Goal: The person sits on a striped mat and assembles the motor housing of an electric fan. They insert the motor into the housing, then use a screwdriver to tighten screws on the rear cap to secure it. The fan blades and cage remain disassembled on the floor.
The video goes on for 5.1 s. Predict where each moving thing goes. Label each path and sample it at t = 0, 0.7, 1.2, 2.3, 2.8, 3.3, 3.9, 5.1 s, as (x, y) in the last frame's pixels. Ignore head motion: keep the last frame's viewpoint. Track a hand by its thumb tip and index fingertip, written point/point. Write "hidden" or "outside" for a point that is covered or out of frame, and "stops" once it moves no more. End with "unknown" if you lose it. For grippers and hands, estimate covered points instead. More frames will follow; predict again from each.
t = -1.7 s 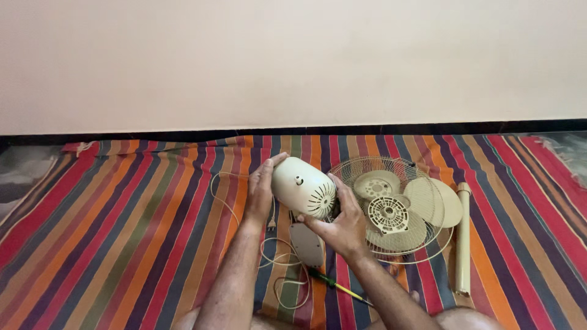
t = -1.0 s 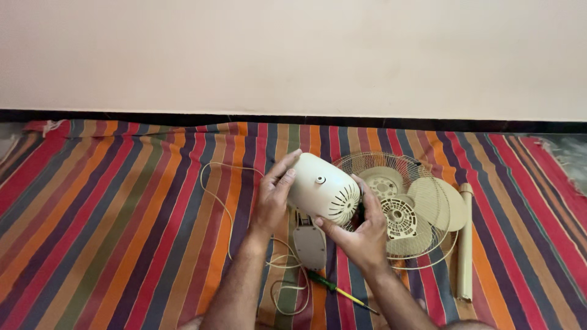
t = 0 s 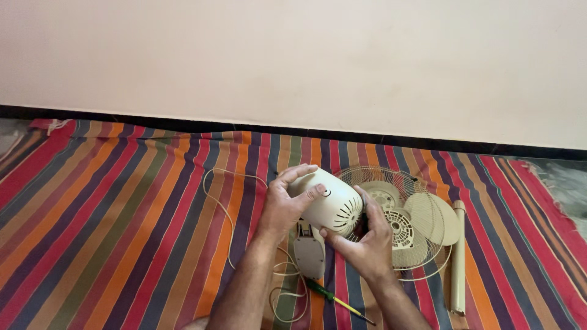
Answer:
green-handled screwdriver with silver shaft: (362, 225) (365, 227) (366, 227) (360, 232) (363, 228) (363, 236) (364, 238) (373, 232)
left hand: (324, 187)/(317, 168) (316, 185)/(312, 165) (311, 184)/(310, 159) (331, 199)/(322, 176) (316, 183)/(309, 160) (303, 177)/(312, 162) (301, 186)/(286, 162) (330, 221)/(317, 188)
right hand: (326, 232)/(360, 186) (324, 233)/(360, 194) (326, 232)/(363, 194) (321, 239)/(362, 192) (323, 236)/(363, 194) (322, 237)/(365, 197) (325, 235)/(368, 198) (335, 233)/(371, 188)

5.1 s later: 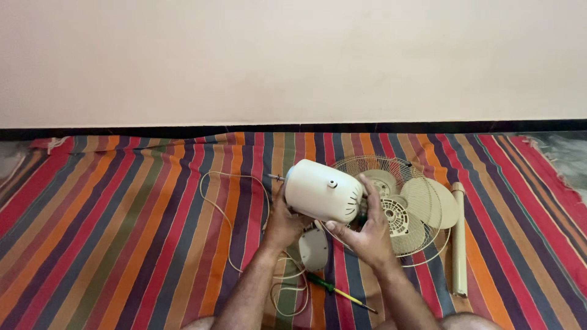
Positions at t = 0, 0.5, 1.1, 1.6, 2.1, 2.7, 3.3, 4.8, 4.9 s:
cream fan motor housing assembly: (323, 192) (326, 198) (319, 202) (327, 202) (330, 199) (324, 206) (330, 204) (335, 204) (336, 204)
green-handled screwdriver with silver shaft: (361, 218) (368, 220) (357, 223) (356, 229) (363, 224) (365, 217) (360, 229) (366, 225) (367, 225)
left hand: (321, 211)/(306, 181) (313, 226)/(302, 192) (275, 200)/(287, 184) (278, 194)/(290, 187) (283, 196)/(291, 187) (281, 198)/(293, 191) (290, 201)/(295, 190) (302, 214)/(301, 191) (301, 216)/(300, 192)
right hand: (324, 222)/(357, 176) (337, 227)/(358, 181) (339, 220)/(347, 189) (357, 213)/(354, 188) (355, 208)/(357, 185) (346, 217)/(354, 188) (355, 213)/(350, 190) (365, 210)/(353, 193) (365, 210)/(354, 191)

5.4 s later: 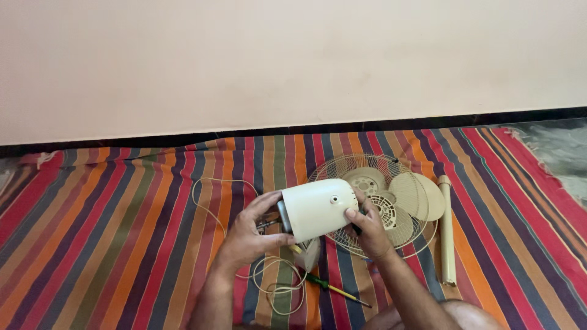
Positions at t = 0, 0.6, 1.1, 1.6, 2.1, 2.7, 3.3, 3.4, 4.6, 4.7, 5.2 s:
cream fan motor housing assembly: (318, 208) (317, 204) (314, 204) (317, 204) (311, 205) (315, 209) (313, 204) (311, 204) (302, 205) (299, 204) (292, 201)
green-handled screwdriver with silver shaft: (358, 225) (358, 218) (359, 215) (359, 216) (358, 217) (355, 223) (348, 228) (345, 230) (358, 228) (362, 233) (345, 235)
left hand: (296, 244)/(283, 194) (301, 241)/(284, 195) (293, 233)/(286, 194) (306, 237)/(272, 188) (304, 238)/(276, 180) (297, 243)/(281, 178) (332, 213)/(285, 172) (329, 208)/(290, 171) (326, 218)/(295, 170) (322, 217)/(293, 172) (315, 210)/(283, 169)
right hand: (349, 212)/(342, 187) (348, 204)/(345, 186) (340, 207)/(342, 187) (338, 210)/(345, 188) (334, 217)/(342, 189) (331, 226)/(340, 189) (311, 233)/(343, 192) (313, 232)/(343, 191) (348, 230)/(342, 202) (349, 234)/(347, 210) (344, 243)/(337, 229)

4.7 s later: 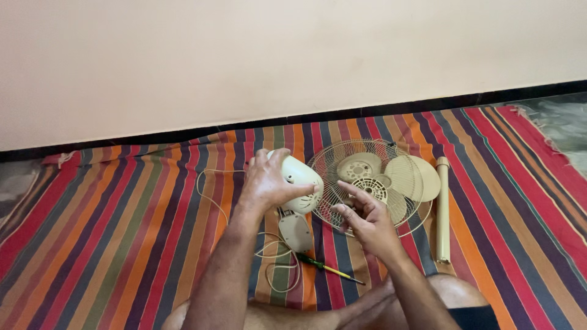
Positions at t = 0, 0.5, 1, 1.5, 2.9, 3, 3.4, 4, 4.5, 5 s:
green-handled screwdriver with silver shaft: (353, 208) (335, 209) (335, 209) (337, 208) (337, 213) (338, 213) (337, 214) (336, 213) (337, 216) (333, 219)
right hand: (340, 209)/(339, 188) (334, 216)/(327, 204) (331, 212)/(328, 201) (330, 208)/(329, 199) (328, 210)/(327, 205) (329, 210)/(328, 205) (326, 214)/(324, 205) (329, 212)/(326, 207) (328, 215)/(324, 209) (326, 218)/(322, 209)

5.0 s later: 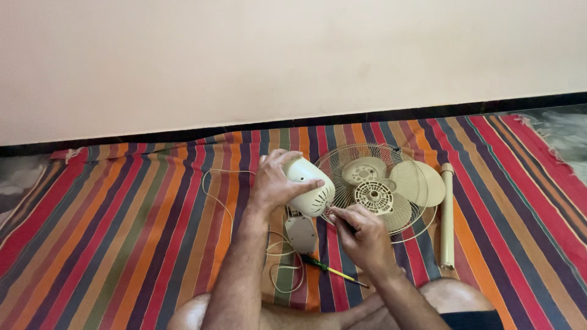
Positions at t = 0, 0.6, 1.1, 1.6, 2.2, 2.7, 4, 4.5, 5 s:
left hand: (324, 189)/(299, 157) (324, 189)/(299, 156) (323, 188)/(298, 155) (324, 191)/(301, 154) (326, 194)/(305, 150) (314, 185)/(295, 145) (309, 185)/(294, 145) stops

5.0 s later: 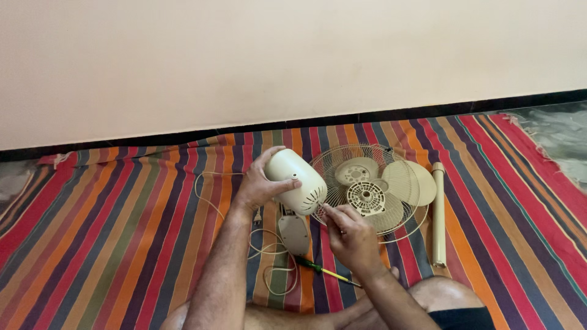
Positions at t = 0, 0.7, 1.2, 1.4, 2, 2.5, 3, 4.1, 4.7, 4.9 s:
green-handled screwdriver with silver shaft: (335, 219) (332, 222) (334, 220) (333, 219) (337, 195) (339, 194) (331, 195) (327, 212) stops
left hand: (301, 185)/(284, 148) (302, 187)/(285, 146) (300, 185)/(283, 148) (298, 184)/(283, 148) (302, 186)/(283, 153) (309, 189)/(287, 152) (323, 188)/(273, 147) (303, 181)/(264, 148) stops
right hand: (328, 222)/(325, 209) (327, 219)/(323, 208) (329, 223)/(323, 211) (329, 209)/(320, 206) (299, 225)/(332, 181) (300, 217)/(333, 178) (293, 217)/(327, 174) (324, 217)/(322, 203) stops

